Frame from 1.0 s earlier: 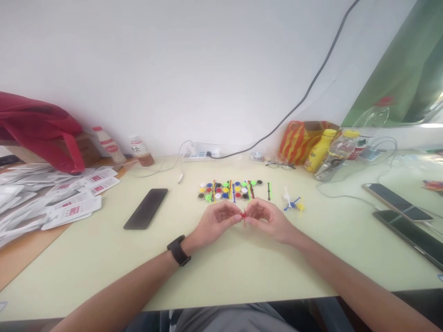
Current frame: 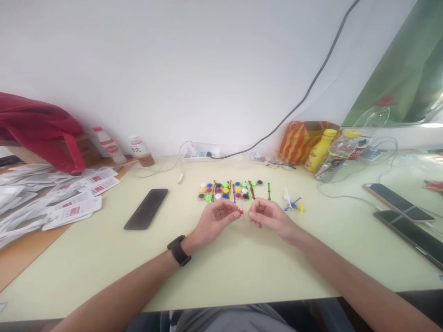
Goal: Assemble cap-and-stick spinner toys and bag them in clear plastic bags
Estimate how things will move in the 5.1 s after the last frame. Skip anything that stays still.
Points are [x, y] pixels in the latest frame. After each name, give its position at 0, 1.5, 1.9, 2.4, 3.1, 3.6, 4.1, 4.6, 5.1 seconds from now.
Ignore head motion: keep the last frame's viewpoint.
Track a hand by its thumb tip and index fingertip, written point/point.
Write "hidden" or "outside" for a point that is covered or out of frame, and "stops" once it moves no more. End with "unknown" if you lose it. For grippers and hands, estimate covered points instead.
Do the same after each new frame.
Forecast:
red cap-and-stick spinner: [241, 212] [236, 217] [238, 218] [244, 224] hidden hidden hidden hidden hidden
left hand: [240, 215]/[239, 212] [238, 220]/[233, 212] [240, 222]/[236, 215] [246, 228]/[243, 215] [242, 222]/[242, 219] [242, 223]/[243, 222] [243, 223]/[243, 224] stops
right hand: [250, 213]/[254, 217] [256, 201]/[260, 207] [249, 214]/[251, 213] [246, 227]/[246, 228] [287, 201]/[277, 195] [274, 202]/[267, 200] [270, 204]/[266, 199] [269, 202]/[269, 201] [272, 195]/[266, 192]

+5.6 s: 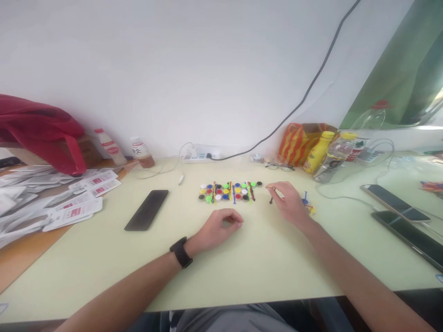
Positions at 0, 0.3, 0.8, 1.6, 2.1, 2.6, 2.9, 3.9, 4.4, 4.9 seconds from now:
green plastic stick: hidden hidden hidden hidden hidden hidden hidden [245, 219] [234, 224] [240, 220]
green round cap: [253, 184] [253, 184] [253, 184] [253, 184] [260, 194] [260, 196] [260, 196] [244, 228] [240, 220] [239, 219]
left hand: [243, 224]/[243, 227] [243, 224]/[243, 226] [242, 224]/[243, 227] [242, 225]/[243, 227] [243, 224]/[243, 225] [240, 223]/[243, 218] [240, 223]/[243, 218] [246, 233]/[246, 227] [244, 226]/[245, 221] [243, 224]/[246, 219]
right hand: [271, 189]/[266, 189] [274, 188]/[269, 188] [271, 192]/[264, 192] [265, 197]/[260, 194] [273, 195]/[275, 201] [273, 197]/[275, 203] [274, 198]/[279, 204] [256, 223]/[259, 225] [244, 226]/[246, 223] [249, 221]/[247, 224]

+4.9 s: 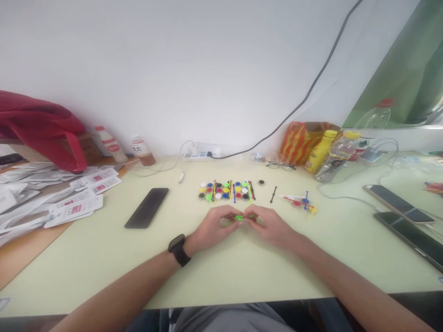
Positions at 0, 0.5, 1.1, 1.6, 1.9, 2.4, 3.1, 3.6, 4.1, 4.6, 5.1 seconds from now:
left hand: [243, 223]/[246, 218] [238, 225]/[244, 220] [239, 227]/[245, 226] [244, 222]/[245, 215] [241, 216]/[241, 210] [242, 218]/[241, 212] [240, 215]/[239, 210] [240, 215]/[239, 210] [241, 217]/[240, 212] [240, 216]/[237, 212] [243, 224]/[236, 223]
right hand: [249, 221]/[247, 223] [249, 221]/[247, 223] [248, 219]/[248, 220] [255, 206]/[251, 203] [254, 210]/[245, 199] [248, 215]/[252, 213] [252, 203]/[253, 186] [257, 202]/[272, 225] [252, 206]/[259, 213] [264, 203]/[262, 200] [269, 204]/[268, 201]

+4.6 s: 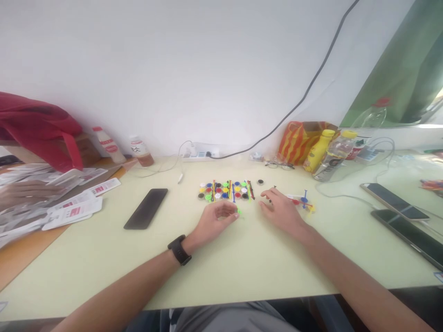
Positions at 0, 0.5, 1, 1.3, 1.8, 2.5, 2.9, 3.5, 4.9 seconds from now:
black plastic stick: [273, 193] [271, 194] [268, 194] [266, 196] [269, 189] [261, 205] [278, 185] [269, 184] [269, 187]
green plastic stick: [239, 214] [240, 218] [250, 221] stops
green round cap: [237, 212] [241, 219] [251, 221] stops
left hand: [240, 216]/[237, 212] [243, 224]/[236, 222] [237, 223]/[243, 221] [245, 230]/[237, 235] [245, 234]/[243, 237] [245, 237]/[249, 237] stops
right hand: [263, 203]/[262, 200] [268, 204]/[267, 200] [270, 202]/[266, 203] [272, 202]/[267, 204] [274, 195]/[266, 194] [260, 205]/[253, 205] [282, 193]/[274, 189] [279, 188]/[272, 187] [272, 194]/[269, 194]

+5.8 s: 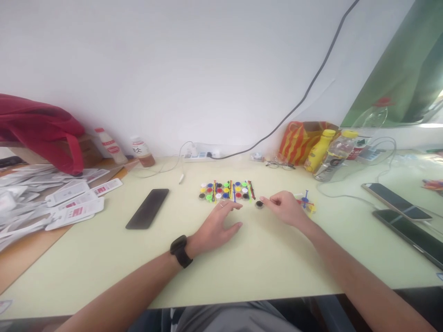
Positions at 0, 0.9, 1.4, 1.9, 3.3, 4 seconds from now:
black plastic stick: [266, 202] [244, 211] [235, 217] [237, 217] [243, 214] [243, 214]
black round cap: [259, 204] [236, 222] [236, 219] [237, 214] [241, 212] [242, 212]
left hand: [240, 225]/[243, 209] [244, 229]/[243, 220] [245, 225]/[241, 219] [241, 219]/[243, 212] [242, 217]/[241, 211] [241, 218]/[239, 213]
right hand: [261, 200]/[282, 208] [254, 208]/[251, 209] [247, 215]/[243, 215] [250, 213]/[245, 215] [253, 209]/[246, 192] [246, 217]/[247, 209]

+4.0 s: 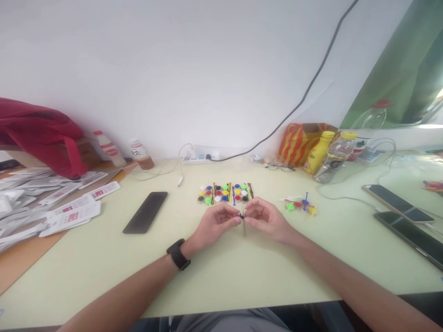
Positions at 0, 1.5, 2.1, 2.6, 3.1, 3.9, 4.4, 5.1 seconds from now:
black plastic stick: [243, 218] [241, 216] [234, 204] [233, 203] [235, 206] [236, 214] [239, 229] [240, 230]
green plastic stick: [290, 207] [290, 207] [290, 207] [290, 207] [290, 207] [290, 207] [287, 219] [282, 234]
green round cap: [290, 207] [290, 207] [290, 207] [290, 207] [290, 207] [290, 207] [283, 217] [271, 232]
black round cap: [242, 216] [239, 213] [233, 204] [232, 203] [233, 204] [235, 212] [239, 229] [239, 231]
white cap-and-stick spinner: [290, 199] [290, 199] [290, 199] [290, 199] [290, 199] [290, 199] [290, 199] [279, 221]
blue cap-and-stick spinner: [305, 203] [305, 203] [305, 203] [305, 203] [305, 203] [305, 203] [305, 203] [284, 205]
left hand: [241, 221]/[239, 216] [239, 218]/[237, 214] [231, 205]/[232, 200] [230, 205]/[231, 200] [232, 206]/[231, 204] [234, 209]/[236, 212] [241, 225]/[240, 227] [245, 236]/[245, 223]
right hand: [245, 220]/[247, 212] [251, 207]/[255, 215] [257, 241]/[265, 232] [263, 225]/[266, 229] [261, 224]/[265, 227] [260, 224]/[265, 227] [263, 209]/[265, 212] [283, 226]/[274, 218]

